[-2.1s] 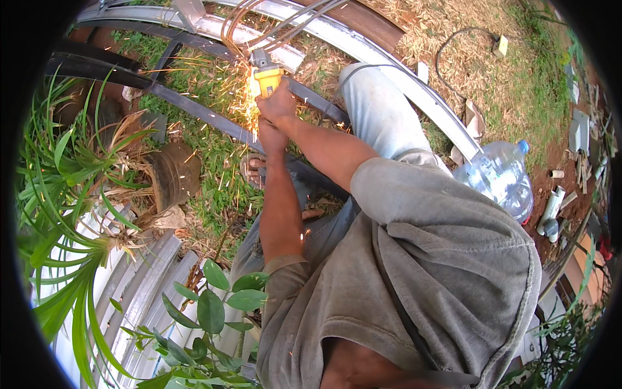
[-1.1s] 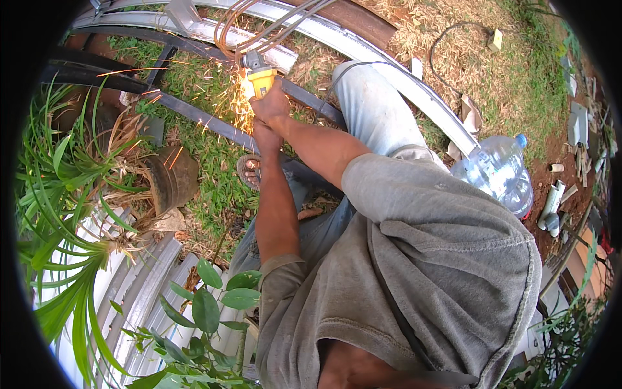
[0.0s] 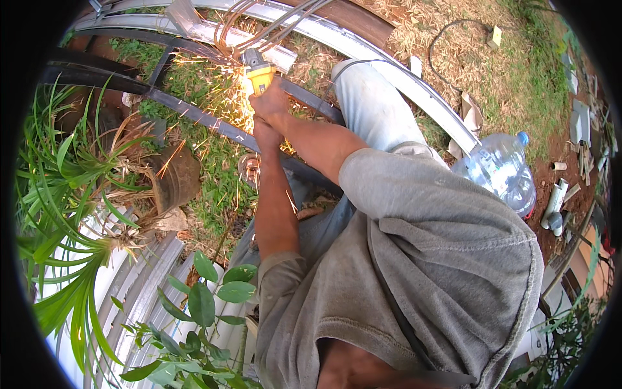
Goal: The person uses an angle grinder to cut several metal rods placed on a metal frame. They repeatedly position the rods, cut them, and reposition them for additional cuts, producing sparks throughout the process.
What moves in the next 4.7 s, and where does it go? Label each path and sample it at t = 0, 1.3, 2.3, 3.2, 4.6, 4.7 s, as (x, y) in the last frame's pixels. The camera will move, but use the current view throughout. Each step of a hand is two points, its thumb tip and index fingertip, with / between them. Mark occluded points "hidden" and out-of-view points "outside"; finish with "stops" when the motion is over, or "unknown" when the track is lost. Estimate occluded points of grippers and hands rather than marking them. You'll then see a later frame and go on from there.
yellow angle grinder: (260, 80) (364, 22) (301, 61) (264, 78) (279, 68) (286, 63)
left hand: (286, 115)/(274, 110) (222, 77)/(230, 78) (222, 99)/(222, 100) (287, 112)/(261, 104) (294, 110)/(272, 95) (300, 107)/(278, 92)
right hand: (251, 98)/(274, 83) (345, 19)/(355, 19) (285, 72)/(293, 65) (255, 95)/(272, 85) (262, 83)/(278, 73) (269, 76)/(283, 69)

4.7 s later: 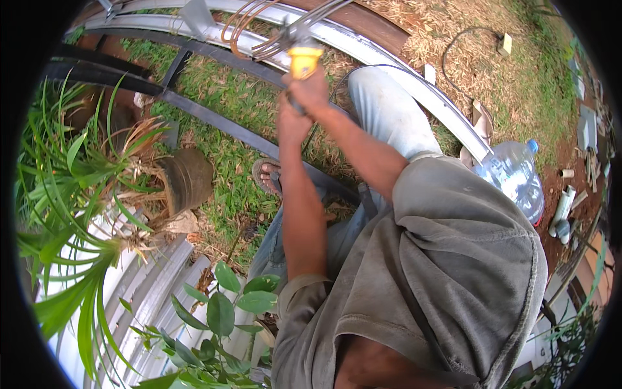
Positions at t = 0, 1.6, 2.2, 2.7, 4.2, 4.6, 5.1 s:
yellow angle grinder: (303, 65) (479, 79) (464, 81) (465, 79) (498, 93) stops
bundle of hooked metal rods: (251, 10) (251, 10) (251, 10) (251, 10) (251, 10) outside outside
left hand: (316, 109)/(294, 94) (232, 122)/(239, 125) (221, 106)/(221, 111) (146, 162)/(146, 171) (320, 22)/(313, 15) (218, 17)/(216, 24) (252, 16)/(251, 31)
right hand: (287, 78)/(300, 71) (487, 74)/(477, 67) (457, 70)/(463, 81) (451, 70)/(460, 89) outside outside outside

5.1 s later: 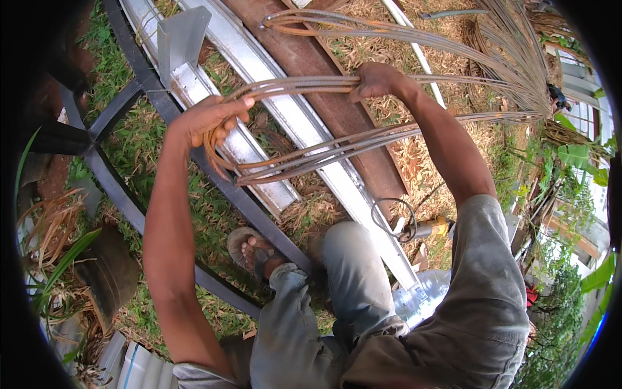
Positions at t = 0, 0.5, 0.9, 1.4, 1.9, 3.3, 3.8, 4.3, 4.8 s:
bundle of hooked metal rods: (321, 85) (356, 68) (336, 87) (342, 83) (353, 87) (350, 136) (360, 139) (393, 127) (393, 122)
left hand: (254, 101)/(239, 119) (244, 121)/(226, 92) (235, 126)/(225, 115) (227, 132)/(225, 110) (210, 142)/(219, 125) (187, 185)/(173, 210) (213, 226)/(205, 215) (220, 218)/(206, 204) (215, 172)/(200, 192)
right hand: (351, 100)/(365, 93) (359, 68)/(369, 63) (345, 100)/(349, 86) (357, 78)/(364, 74) (378, 95)/(375, 88) (383, 139)/(387, 134) (384, 144)/(384, 127) (459, 109)/(427, 100) (441, 91)/(435, 116)

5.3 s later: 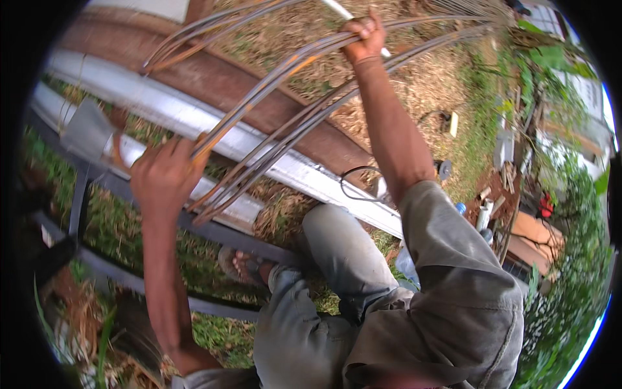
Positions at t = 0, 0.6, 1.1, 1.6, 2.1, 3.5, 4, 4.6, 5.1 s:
bundle of hooked metal rods: (296, 61) (275, 77) (274, 77) (263, 89) (269, 91) (294, 69) (300, 95) (322, 103) (322, 103)
left hand: (197, 156)/(181, 156) (231, 142)/(198, 143) (156, 139)/(159, 154) (174, 136)/(178, 169) (159, 140)/(170, 135) (186, 87)/(199, 111) (199, 105)/(216, 128) (233, 176)/(222, 175) (304, 239)/(283, 230)
right hand: (374, 10)/(371, 25) (335, 32)/(330, 38) (339, 29)/(333, 32) (343, 28)/(339, 31) (349, 30)/(346, 33) (350, 32)/(369, 32) (290, 106)/(288, 76) (332, 105)/(343, 71) (379, 117)/(395, 106)

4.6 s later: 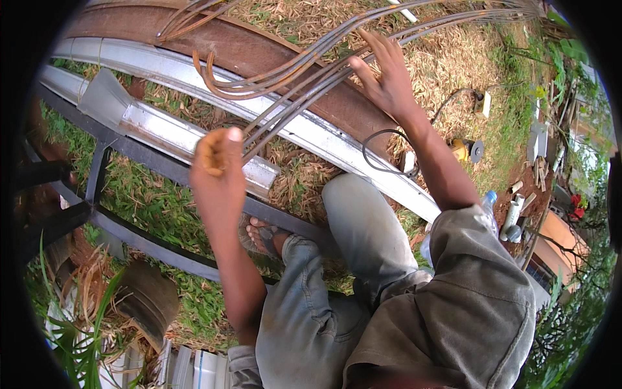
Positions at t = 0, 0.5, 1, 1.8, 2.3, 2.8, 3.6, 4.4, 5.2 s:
bundle of hooked metal rods: (321, 47) (321, 47) (321, 47) (287, 49) (281, 55) (307, 46) (270, 74) stops
left hand: (241, 132)/(233, 135) (320, 207)/(300, 199) (303, 155)/(285, 149) (260, 111)/(233, 101) (268, 87)/(233, 110) (244, 93)/(231, 98) (269, 159)/(277, 162) (293, 181)/(295, 188) (278, 176)/(280, 182)
right hand: (351, 66)/(362, 33) (407, 90)/(425, 81) unknown

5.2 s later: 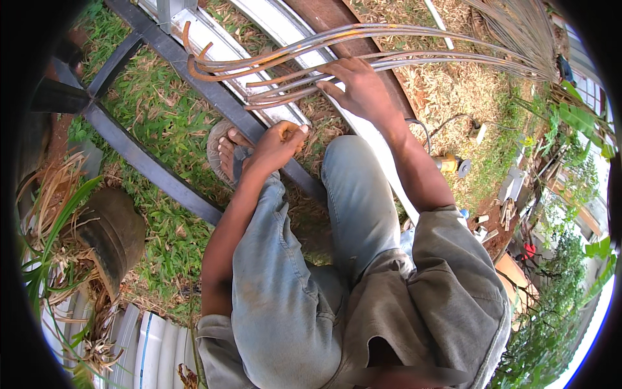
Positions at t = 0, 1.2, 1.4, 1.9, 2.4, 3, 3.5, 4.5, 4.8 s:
single straight metal rod: (364, 58) (350, 67) (351, 63) outside (339, 17) (387, 17) (441, 14) (412, 11) (337, 9)
left hand: (306, 127)/(301, 137) (312, 147)/(304, 161) (317, 143)/(306, 155) (296, 132)/(289, 140) (202, 85)/(205, 85) (204, 76)/(202, 72) (259, 119)/(247, 121) (287, 58)/(274, 52) (333, 104)/(304, 69)
right hand: (320, 88)/(323, 69) (317, 74)/(317, 69) (320, 74)/(319, 69) outside (296, 32)/(315, 28) (287, 38)/(316, 36) (299, 30)/(327, 31) (292, 47)/(313, 58) (292, 50)/(307, 45)

